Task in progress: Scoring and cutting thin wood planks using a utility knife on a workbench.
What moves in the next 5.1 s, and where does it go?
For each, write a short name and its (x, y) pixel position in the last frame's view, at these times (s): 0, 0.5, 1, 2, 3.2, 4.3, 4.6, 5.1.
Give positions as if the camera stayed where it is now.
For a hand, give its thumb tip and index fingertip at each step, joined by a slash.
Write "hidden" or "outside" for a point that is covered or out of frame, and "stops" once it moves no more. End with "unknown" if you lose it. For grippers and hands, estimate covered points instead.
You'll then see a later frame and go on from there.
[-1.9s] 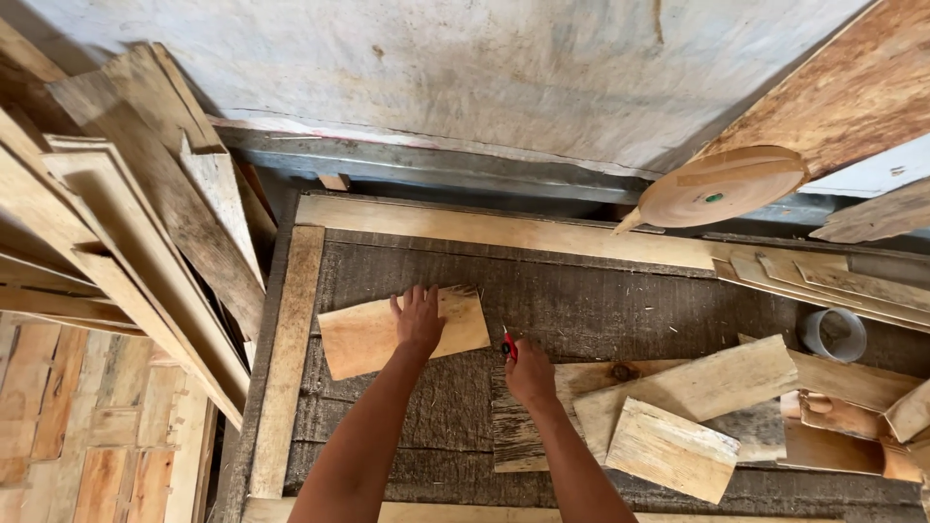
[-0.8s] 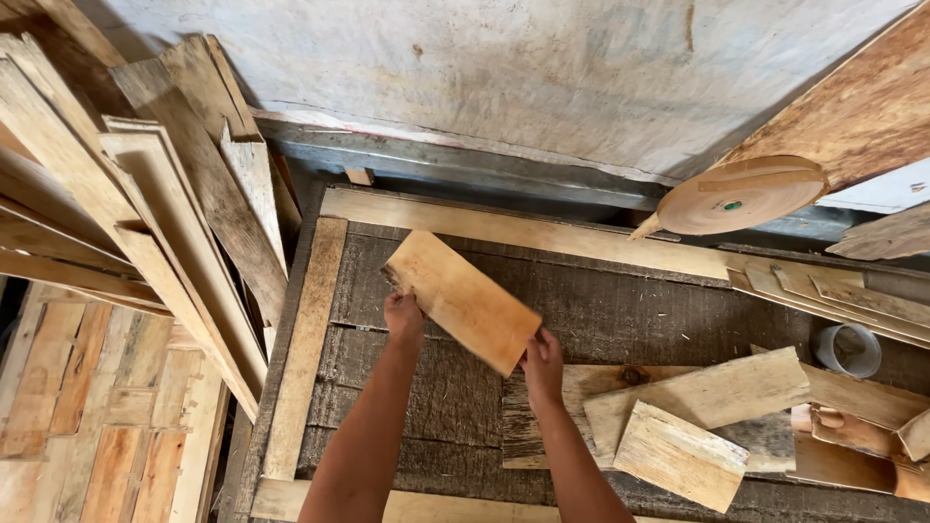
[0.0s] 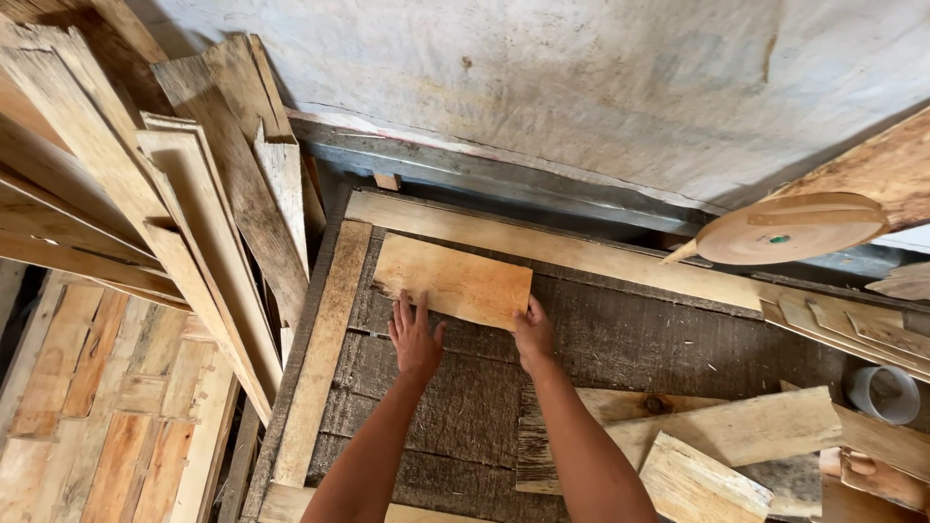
left hand: (442, 323)/(422, 289) (441, 319)/(422, 286) (440, 317)/(418, 286) (445, 320)/(422, 286) (446, 321)/(421, 286) (446, 321)/(422, 286) (447, 321)/(425, 287) (479, 304)/(485, 270)
right hand: (516, 310)/(527, 292) (521, 307)/(524, 294) (517, 303)/(524, 289) (515, 302)/(521, 284) (510, 308)/(522, 286) (509, 308)/(522, 285) (539, 323)/(548, 301) (540, 365)/(558, 351)

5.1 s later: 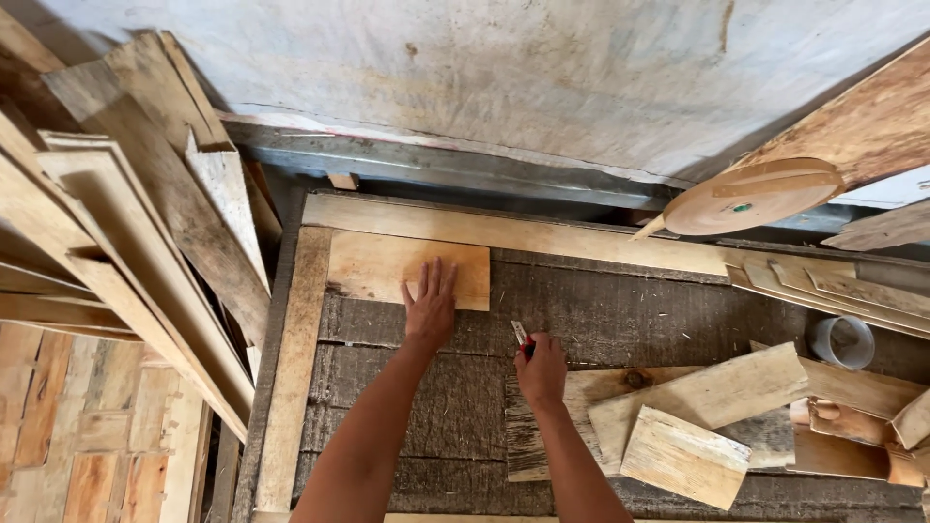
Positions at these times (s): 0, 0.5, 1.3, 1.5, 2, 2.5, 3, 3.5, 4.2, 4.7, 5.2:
red and black utility knife: (523, 343) (520, 329) (509, 275) (506, 276) (482, 272) (479, 269) (478, 269) (477, 273) (478, 298) (495, 297) (490, 271)
right hand: (518, 353)/(535, 336) (506, 329)/(521, 323) (497, 284)/(519, 258) (499, 287)/(517, 261) (478, 288)/(492, 258) (476, 289)/(490, 254) (469, 292)/(488, 251) (471, 291)/(488, 251) (474, 318)/(488, 281) (487, 314)/(507, 280) (484, 291)/(498, 261)

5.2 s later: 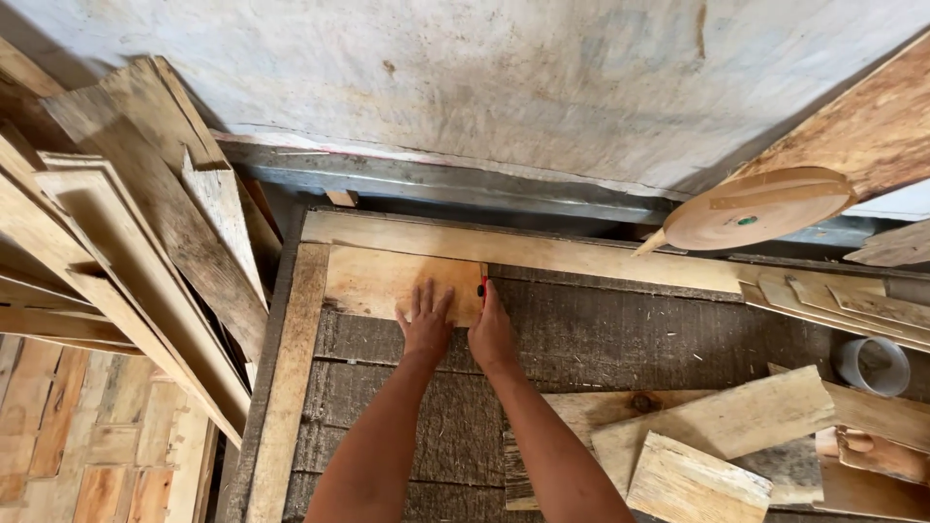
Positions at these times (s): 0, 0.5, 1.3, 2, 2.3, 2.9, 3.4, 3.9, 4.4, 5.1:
red and black utility knife: (482, 288) (478, 284) (475, 291) (473, 305) (474, 312) (473, 330) (482, 332) (477, 285) (475, 282) (473, 300)
left hand: (451, 322)/(450, 288) (448, 322)/(448, 287) (444, 324)/(449, 286) (444, 324)/(448, 284) (443, 323)/(449, 284) (444, 321)/(450, 284) (439, 325)/(449, 283) stops
right hand: (477, 308)/(491, 277) (474, 308)/(488, 276) (472, 312)/(489, 279) (471, 329)/(486, 294) (471, 341)/(486, 304) (466, 360)/(487, 323) (477, 359)/(498, 320) (475, 311)/(491, 279) (475, 306)/(486, 271) (473, 324)/(484, 288)

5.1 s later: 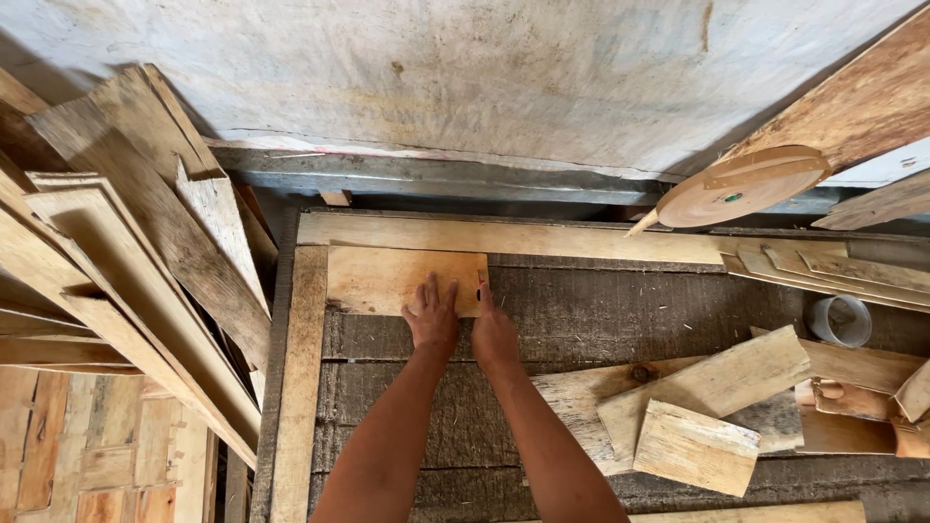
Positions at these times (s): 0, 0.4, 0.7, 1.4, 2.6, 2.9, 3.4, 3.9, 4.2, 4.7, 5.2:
red and black utility knife: (480, 292) (480, 300) (481, 307) (479, 334) (481, 278) (483, 297) (486, 283) (482, 277) (481, 277) (478, 279) (477, 285)
right hand: (481, 315)/(489, 280) (482, 329)/(489, 291) (482, 335)/(490, 296) (477, 363)/(489, 323) (481, 300)/(490, 264) (486, 320)/(492, 283) (487, 310)/(496, 275) (481, 299)/(493, 267) (481, 300)/(492, 267) (479, 306)/(487, 270) (475, 309)/(486, 272)

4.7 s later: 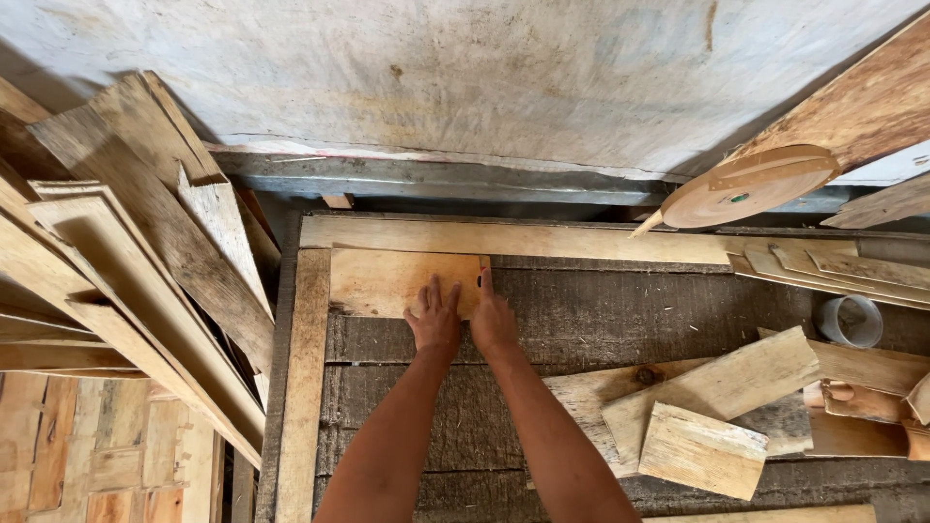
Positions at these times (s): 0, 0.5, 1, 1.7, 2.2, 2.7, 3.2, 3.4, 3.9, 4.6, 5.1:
red and black utility knife: (481, 280) (480, 286) (480, 299) (481, 319) (480, 343) (498, 313) (485, 280) stops
right hand: (482, 307)/(490, 271) (478, 311)/(490, 274) (480, 327)/(491, 288) (478, 351)/(489, 311) (475, 374)/(490, 332) (497, 338)/(512, 303) (485, 301)/(495, 270) stops

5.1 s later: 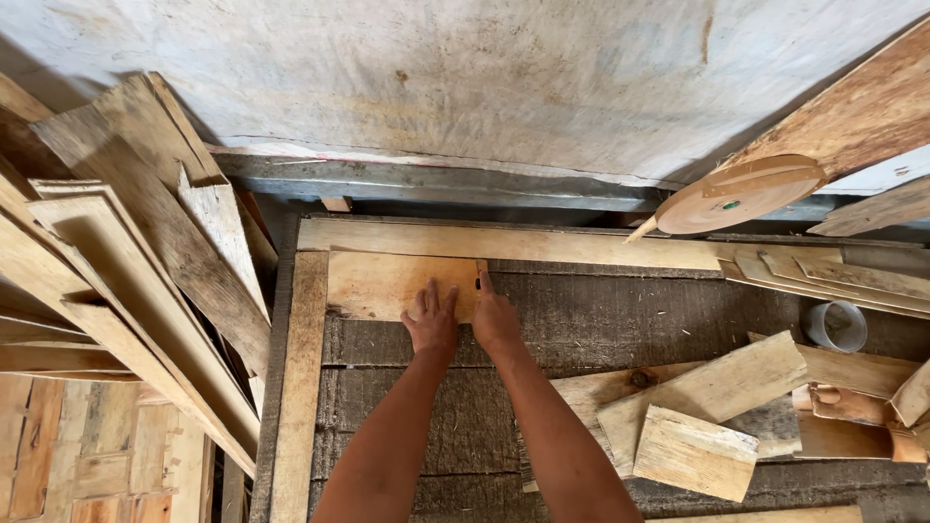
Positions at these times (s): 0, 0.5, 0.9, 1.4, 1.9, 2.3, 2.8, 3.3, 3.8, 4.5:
red and black utility knife: (478, 282) (479, 286) (480, 300) (479, 322) (479, 350) (491, 311) (483, 283) (481, 279) (481, 314) (490, 329)
right hand: (480, 306)/(489, 272) (479, 307)/(490, 273) (480, 322)/(489, 288) (479, 351)/(490, 314) (476, 379)/(490, 340) (489, 337)/(506, 301) (482, 302)/(494, 271) (480, 299)/(491, 266) (479, 337)/(490, 302) (488, 359)/(500, 322)

